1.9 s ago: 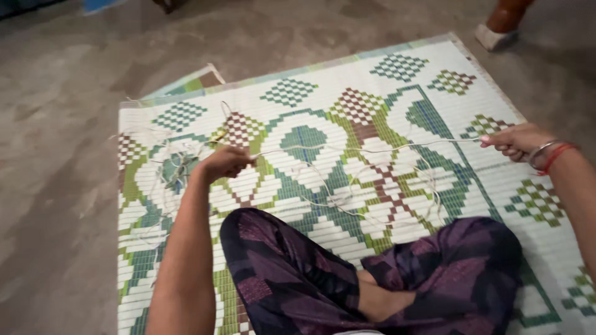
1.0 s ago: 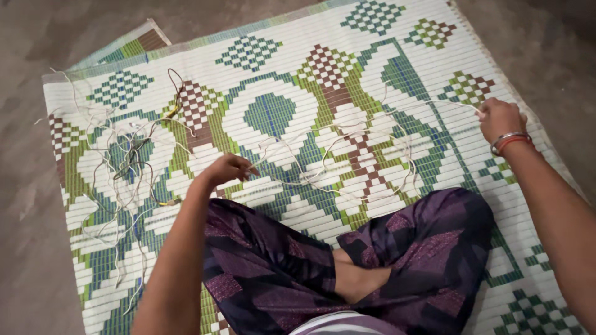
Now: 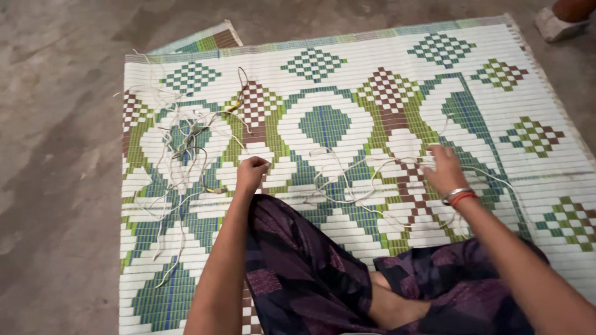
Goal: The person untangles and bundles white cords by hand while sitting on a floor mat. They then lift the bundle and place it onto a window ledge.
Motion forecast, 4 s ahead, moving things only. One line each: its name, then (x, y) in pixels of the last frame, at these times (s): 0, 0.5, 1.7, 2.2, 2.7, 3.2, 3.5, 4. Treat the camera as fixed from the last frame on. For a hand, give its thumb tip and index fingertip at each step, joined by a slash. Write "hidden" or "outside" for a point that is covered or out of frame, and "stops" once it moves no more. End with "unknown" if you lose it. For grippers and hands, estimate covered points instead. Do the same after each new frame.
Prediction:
white cord: hidden (208, 124) (214, 124) (197, 66) outside (337, 15) (425, 66) (575, 155)
left hand: (267, 166)/(266, 165) (263, 165)/(252, 156) (260, 142)/(257, 138) (199, 140)/(199, 122) (211, 85)/(217, 63) (115, 58)/(114, 39) (111, 103)/(114, 89) (149, 128)/(154, 120)
right hand: (423, 168)/(428, 149) (348, 165)/(349, 145) (361, 174)/(364, 161) (348, 169)/(350, 155) (347, 86)/(393, 31) (466, 16)/(484, 29) outside outside

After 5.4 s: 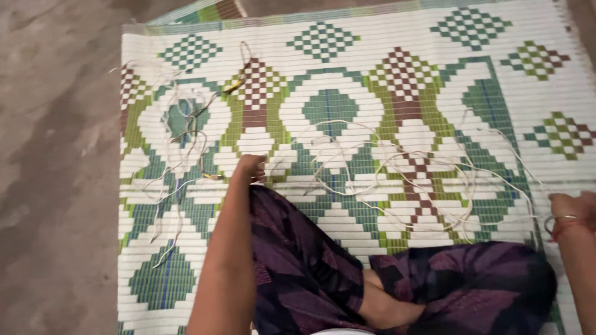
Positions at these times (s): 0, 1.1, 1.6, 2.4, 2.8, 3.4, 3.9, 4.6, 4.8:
white cord: (396, 144) (383, 135) (383, 135) hidden hidden hidden hidden hidden hidden
long off-white cord: hidden (182, 129) (141, 108) (143, 26) outside outside (404, 53) outside outside
left hand: (266, 156)/(266, 162) (199, 174)/(200, 178) outside outside unknown
right hand: (556, 198)/(572, 194) (372, 168)/(372, 154) (372, 165)/(374, 151) (332, 149)/(358, 98) outside (585, 38)/(550, 48) outside (583, 79)/(563, 75) (531, 73)/(517, 79)

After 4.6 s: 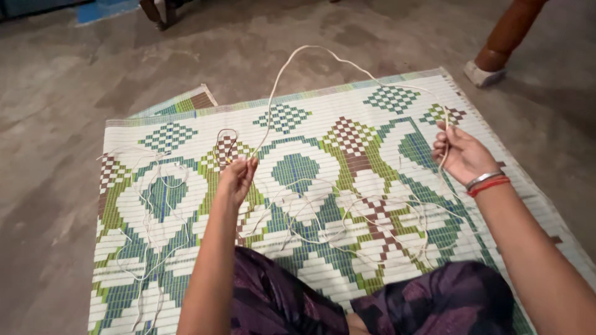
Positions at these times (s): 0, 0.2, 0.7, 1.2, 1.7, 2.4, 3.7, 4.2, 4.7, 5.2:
long off-white cord: (359, 68) (340, 73) (376, 82) (377, 119) stops
white cord: hidden hidden hidden hidden (156, 229) (149, 231) (135, 126) (332, 69) (411, 133) (382, 206)
left hand: (246, 163)/(250, 160) (254, 150)/(258, 149) (259, 153)/(261, 154) (213, 229)/(210, 226) (166, 265)/(154, 255) (123, 213)/(125, 214) (72, 171)/(87, 181) (170, 137)/(179, 160) (282, 148)/(282, 156) (283, 193)/(280, 193)
right hand: (450, 130)/(439, 128) (422, 130)/(416, 134) (379, 111)/(391, 109) (329, 146)/(334, 121) (271, 194)/(267, 169) (292, 199)/(290, 179) (307, 201)/(308, 173) (440, 72)/(510, 32) (581, 101)/(585, 111) (496, 218)/(506, 215)

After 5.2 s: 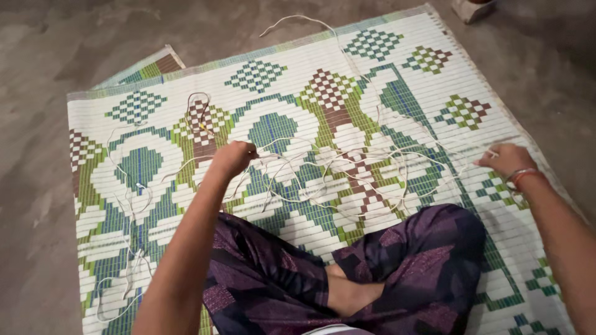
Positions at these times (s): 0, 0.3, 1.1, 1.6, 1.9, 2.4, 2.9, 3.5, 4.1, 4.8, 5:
long off-white cord: (361, 79) (361, 79) (361, 79) (361, 79) (361, 79) (361, 79) (361, 79) (361, 79) (354, 70) (312, 97) (305, 131)
white cord: (359, 160) (362, 158) (319, 152) hidden hidden hidden hidden hidden hidden hidden hidden
kinked white cord: hidden hidden (140, 212) (159, 208) (154, 205) (49, 116) (109, 42) (207, 51) (228, 63) (245, 109) (270, 124)
left hand: (256, 155)/(254, 155) (266, 165)/(267, 163) (137, 249)/(128, 243) (166, 220)/(163, 231) (157, 214)/(159, 215) (37, 174)/(40, 175) (112, 107)/(119, 101) (212, 86)/(216, 78) (237, 88)/(239, 78) (252, 110)/(253, 100) (268, 106)/(268, 99)
right hand: (476, 162)/(487, 158) (462, 169)/(476, 155) (287, 170)/(285, 161) (291, 178)/(289, 171) (291, 179)/(289, 173) (301, 180)/(300, 173) (331, 165)/(329, 157) (382, 101)/(382, 94) (377, 99)/(381, 97) (303, 79)/(296, 74) (288, 104)/(283, 102)

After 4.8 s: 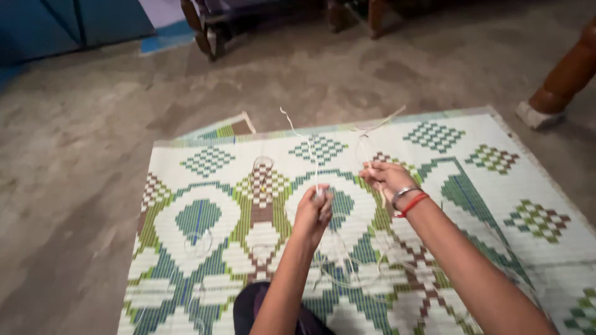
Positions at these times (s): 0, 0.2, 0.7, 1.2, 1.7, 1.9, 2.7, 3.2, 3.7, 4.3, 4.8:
long off-white cord: (380, 191) (371, 223) (383, 244) (379, 230) (380, 219) (370, 217) (369, 231) (378, 233) (379, 249) (403, 259) (408, 254)
kinked white cord: (319, 194) (336, 209) (373, 233) (370, 224) (365, 215) (350, 212) (347, 218) (361, 213) (368, 224) (389, 239) (400, 251)
left hand: (324, 195)/(327, 186) (336, 192)/(337, 185) (349, 189)/(348, 181) (334, 169)/(340, 173) (271, 163)/(273, 168) (243, 169)/(246, 176) (198, 184)/(221, 195) (193, 191)/(218, 200) (201, 201)/(222, 209) (242, 215)/(258, 225) (251, 218)/(269, 227)
right hand: (373, 172)/(366, 166) (359, 196)/(353, 191) (369, 228)/(370, 223) (393, 245)/(381, 242) (446, 246)/(434, 242) (466, 247)/(455, 243) (480, 261)/(472, 256) (492, 259)/(483, 255) (486, 270)/(483, 270) (511, 296)/(505, 280) (523, 288)/(517, 294)

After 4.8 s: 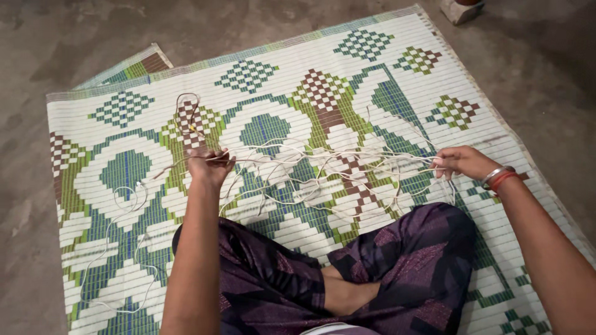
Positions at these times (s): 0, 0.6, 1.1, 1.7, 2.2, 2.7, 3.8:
kinked white cord: (335, 153) (342, 153) (344, 152) (354, 121) (429, 65) (346, 15) (174, 152)
left hand: (188, 152)/(208, 157) (215, 163)/(231, 166) (217, 161)/(234, 164) (244, 156)/(258, 166) (246, 180)/(249, 182) (254, 162)/(240, 147) (107, 189)/(105, 198)
right hand: (437, 162)/(433, 169) (439, 155)/(441, 161) (443, 155)/(442, 161) (452, 138)/(444, 134) (516, 94)/(514, 96) (474, 84)/(467, 87) (261, 132)/(259, 137)

